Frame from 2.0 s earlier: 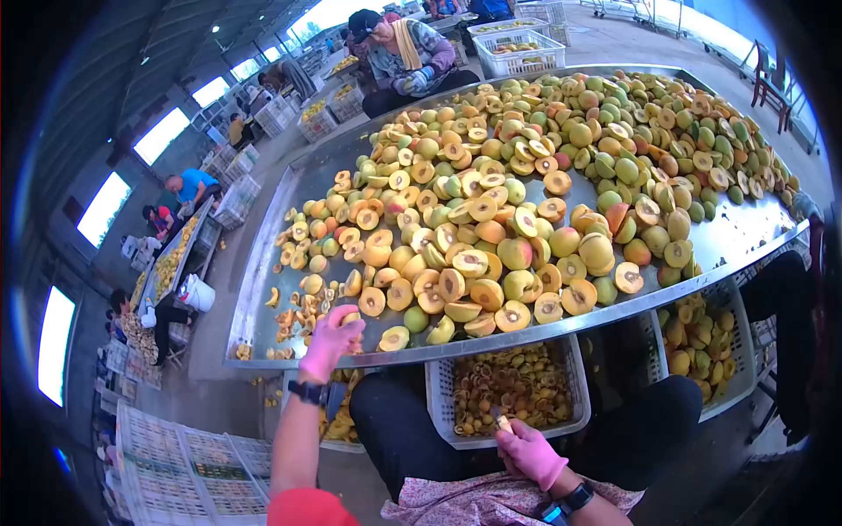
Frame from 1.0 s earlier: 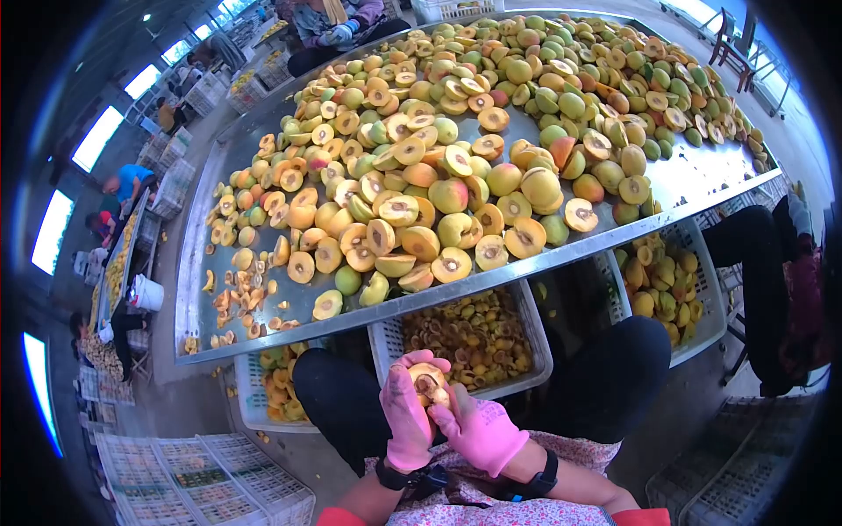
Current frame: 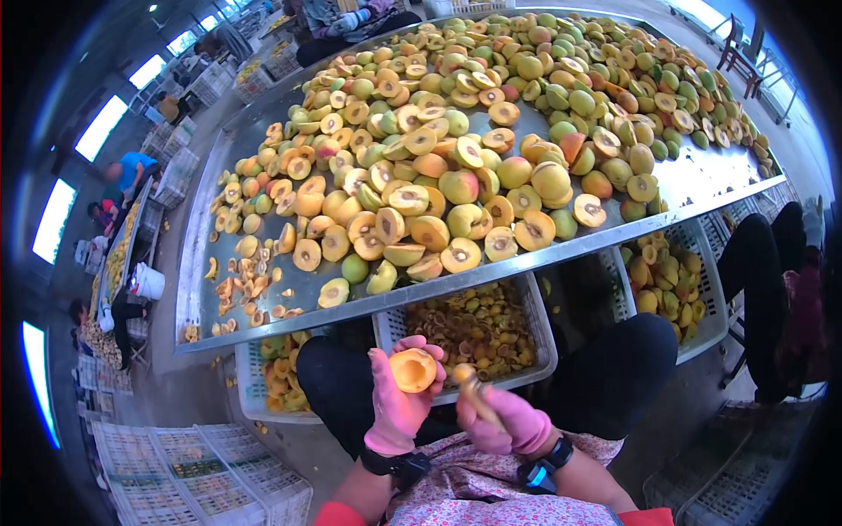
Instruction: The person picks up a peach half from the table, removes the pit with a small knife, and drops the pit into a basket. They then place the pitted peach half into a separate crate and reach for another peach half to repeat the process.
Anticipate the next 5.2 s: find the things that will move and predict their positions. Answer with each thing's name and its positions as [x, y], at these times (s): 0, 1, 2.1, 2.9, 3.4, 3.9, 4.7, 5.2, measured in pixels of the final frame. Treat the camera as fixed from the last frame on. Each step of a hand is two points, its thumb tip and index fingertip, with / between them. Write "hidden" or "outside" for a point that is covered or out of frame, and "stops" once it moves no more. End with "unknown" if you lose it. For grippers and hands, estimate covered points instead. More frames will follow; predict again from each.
small pitting knife: [474, 393] [458, 373] [437, 383] [448, 379] [447, 383] [458, 400] [448, 400] [462, 369]
yellow-orange peach half: [307, 255] [307, 255] [419, 370] [436, 363] [440, 364] [450, 377] [441, 372] [260, 415]
left hand: [365, 351]/[419, 342] [234, 320]/[233, 310] [387, 353]/[422, 340] [405, 361]/[429, 337] [425, 358]/[438, 343] [443, 374]/[457, 360] [411, 356]/[445, 348] [243, 419]/[254, 405]
right hand: [486, 383]/[462, 417] [456, 382]/[459, 391] [434, 405]/[449, 396] [441, 401]/[456, 387] [443, 400]/[448, 393] [458, 408]/[462, 429] [464, 412]/[461, 434] [473, 374]/[461, 385]

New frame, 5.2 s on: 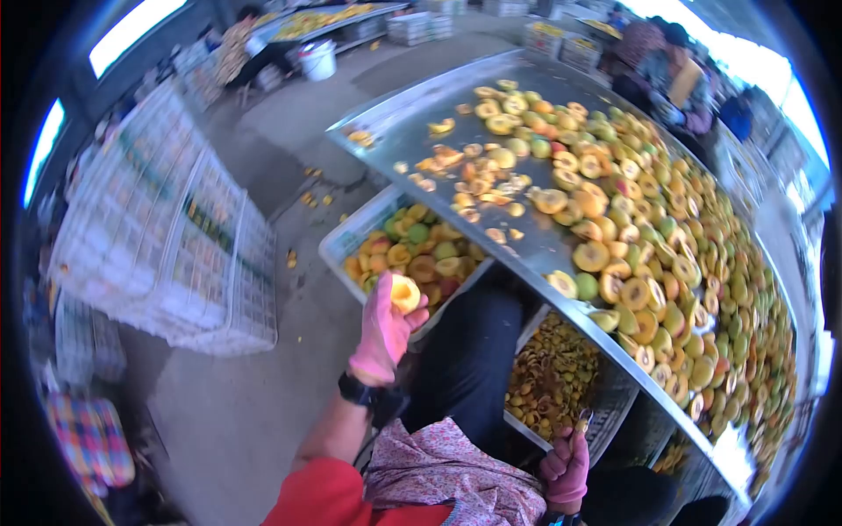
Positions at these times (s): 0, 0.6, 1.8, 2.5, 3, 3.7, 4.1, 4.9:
small pitting knife: [581, 423] [541, 413] hidden [581, 420] [585, 431] [596, 429] [597, 429] [584, 426]
yellow-orange peach half: [591, 256] [591, 256] [591, 256] [591, 256] [591, 254] [611, 329] [605, 408] [604, 410]
left hand: [381, 277]/[402, 277] [448, 268]/[426, 234] [426, 277]/[419, 248] [409, 290]/[404, 269] [592, 263]/[613, 251] [639, 307]/[639, 322] [629, 398]/[620, 391] [633, 406]/[621, 395]
right hand: [583, 433]/[569, 433] [553, 419]/[534, 421] [566, 411]/[560, 431] [579, 428]/[564, 428] [583, 432]/[572, 444] [589, 439]/[587, 436] [589, 438]/[592, 437] [581, 436]/[574, 428]

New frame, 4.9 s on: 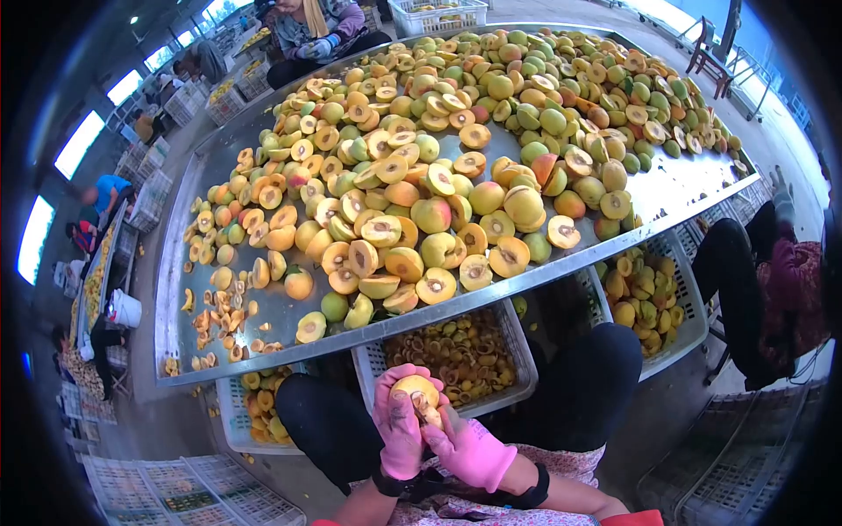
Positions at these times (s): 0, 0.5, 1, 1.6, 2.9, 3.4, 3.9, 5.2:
small pitting knife: [429, 413] [447, 444] [444, 452] [450, 411] [426, 425] [432, 447] [439, 397] [434, 414]
yellow-orange peach half: [414, 396] [429, 423] [430, 427] hidden hidden hidden hidden hidden
pale yellow peach half: [311, 327] [311, 327] [311, 327] [311, 327] [411, 404] [424, 421] hidden hidden
yellow-green peach half: [359, 312] [359, 312] [359, 312] [359, 312] [359, 312] [359, 312] [359, 312] [398, 410]
left hand: [398, 397]/[412, 372] [421, 429]/[440, 400] [405, 431]/[438, 403] [239, 388]/[219, 374] [392, 410]/[410, 383] [391, 415]/[428, 398] [265, 377]/[252, 365] [368, 389]/[410, 392]
right hand: [425, 431]/[429, 417] [455, 438]/[457, 467] [453, 442]/[453, 472] [442, 424]/[450, 427] [420, 445]/[433, 438] [441, 448]/[437, 470] [437, 409]/[433, 419] [436, 429]/[441, 417]

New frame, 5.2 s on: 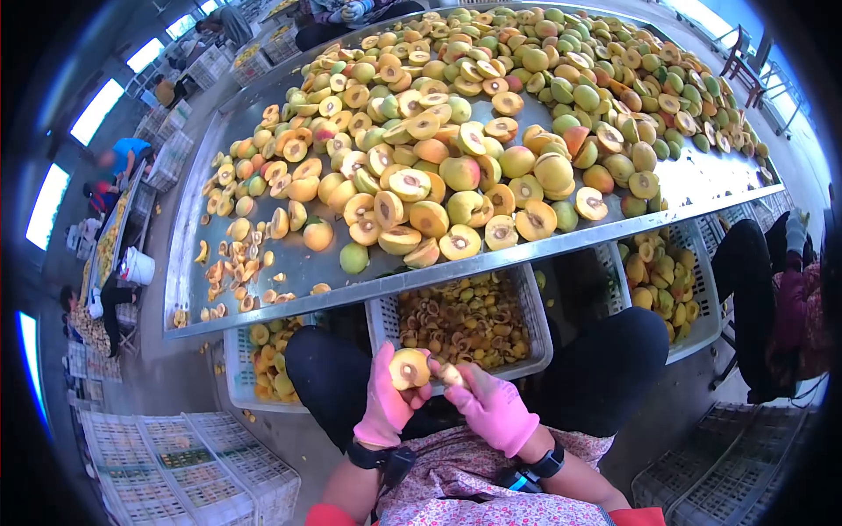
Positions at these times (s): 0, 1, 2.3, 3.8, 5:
small pitting knife: [447, 375] [434, 387] [425, 396] [424, 377] [432, 384]
green-skinned peach half: [354, 258] [354, 258] [354, 258] [408, 359] [424, 370]
left hand: [381, 344]/[423, 351] [395, 339]/[432, 358] [364, 323]/[401, 333] [370, 334]/[417, 332] [394, 339]/[437, 355]
right hand: [448, 390]/[453, 379] [433, 401]/[443, 396] [430, 402]/[428, 418] [427, 398]/[435, 388] [439, 392]/[437, 418]

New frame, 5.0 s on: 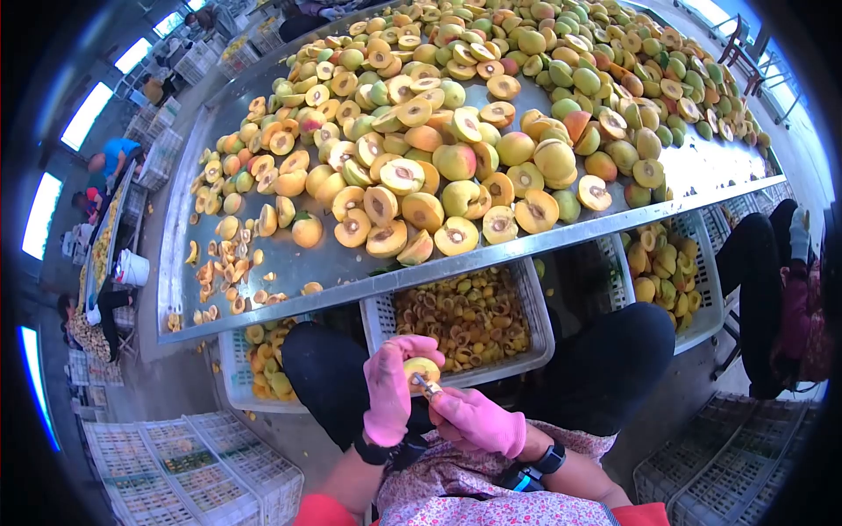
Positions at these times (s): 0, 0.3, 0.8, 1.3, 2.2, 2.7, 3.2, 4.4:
small pitting knife: [430, 389] [423, 396] [425, 394] [465, 365] [456, 356] [432, 381] [435, 378] [425, 400]
green-skinned peach half: [421, 375] [416, 381] [418, 379] [371, 355] hidden hidden hidden hidden
orange peach half: [353, 229] [353, 229] [353, 229] [353, 229] [351, 226] [391, 344] [425, 365] [415, 382]
left hand: [388, 346]/[434, 358] [384, 342]/[423, 372] [389, 341]/[416, 369] [310, 331]/[365, 331] [367, 224]/[349, 210] [356, 313]/[383, 319] [392, 343]/[423, 339] [366, 349]/[418, 378]
right hand: [438, 398]/[437, 423] [428, 404]/[433, 426] [424, 402]/[429, 422] [476, 355]/[455, 382] [456, 368]/[451, 377] [430, 401]/[438, 377] [432, 399]/[449, 383] [423, 415]/[421, 419]

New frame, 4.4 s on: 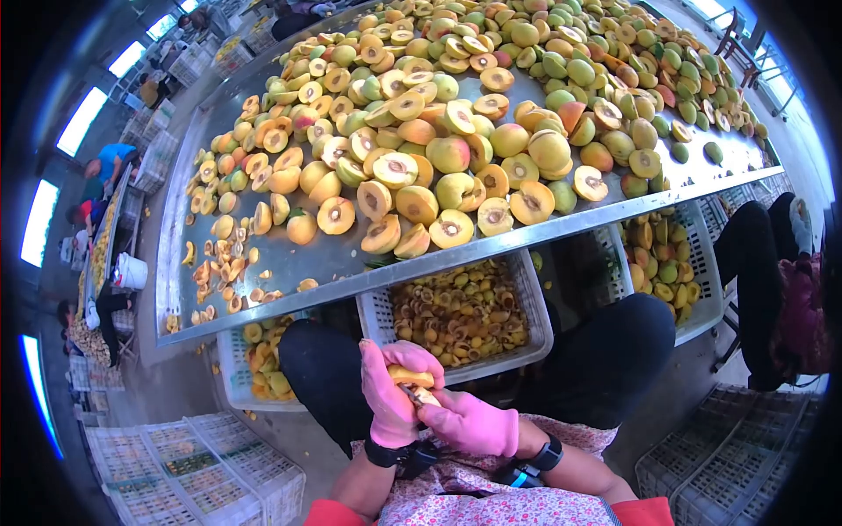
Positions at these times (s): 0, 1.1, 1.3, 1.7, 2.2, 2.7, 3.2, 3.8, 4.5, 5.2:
small pitting knife: [422, 396] [463, 356] [451, 356] [455, 363] [478, 344] [454, 349] [470, 343] [457, 360] [456, 363] [434, 376]
orange peach half: [410, 377] [234, 384] [256, 382] [410, 330] [434, 318] [440, 315] [420, 304] [238, 387] hidden hidden
orange-skinned peach half: [301, 227] [301, 227] [301, 227] [301, 227] [301, 227] [301, 227] [301, 227] [301, 227] [301, 228] [375, 343]
left hand: [361, 345]/[414, 373] [211, 388]/[230, 366] [240, 376]/[259, 356] [396, 328]/[400, 317] [423, 318]/[415, 298] [417, 318]/[412, 299] [411, 313]/[408, 299] [232, 391]/[239, 380] [303, 247]/[290, 219] [347, 324]/[389, 318]
right hand: [421, 411]/[419, 415] [462, 354]/[453, 371] [445, 368]/[443, 378] [451, 382]/[459, 363] [476, 362]/[484, 354] [459, 370]/[472, 364] [467, 362]/[480, 357] [458, 375]/[473, 371] [457, 377]/[471, 374] [434, 398]/[440, 377]

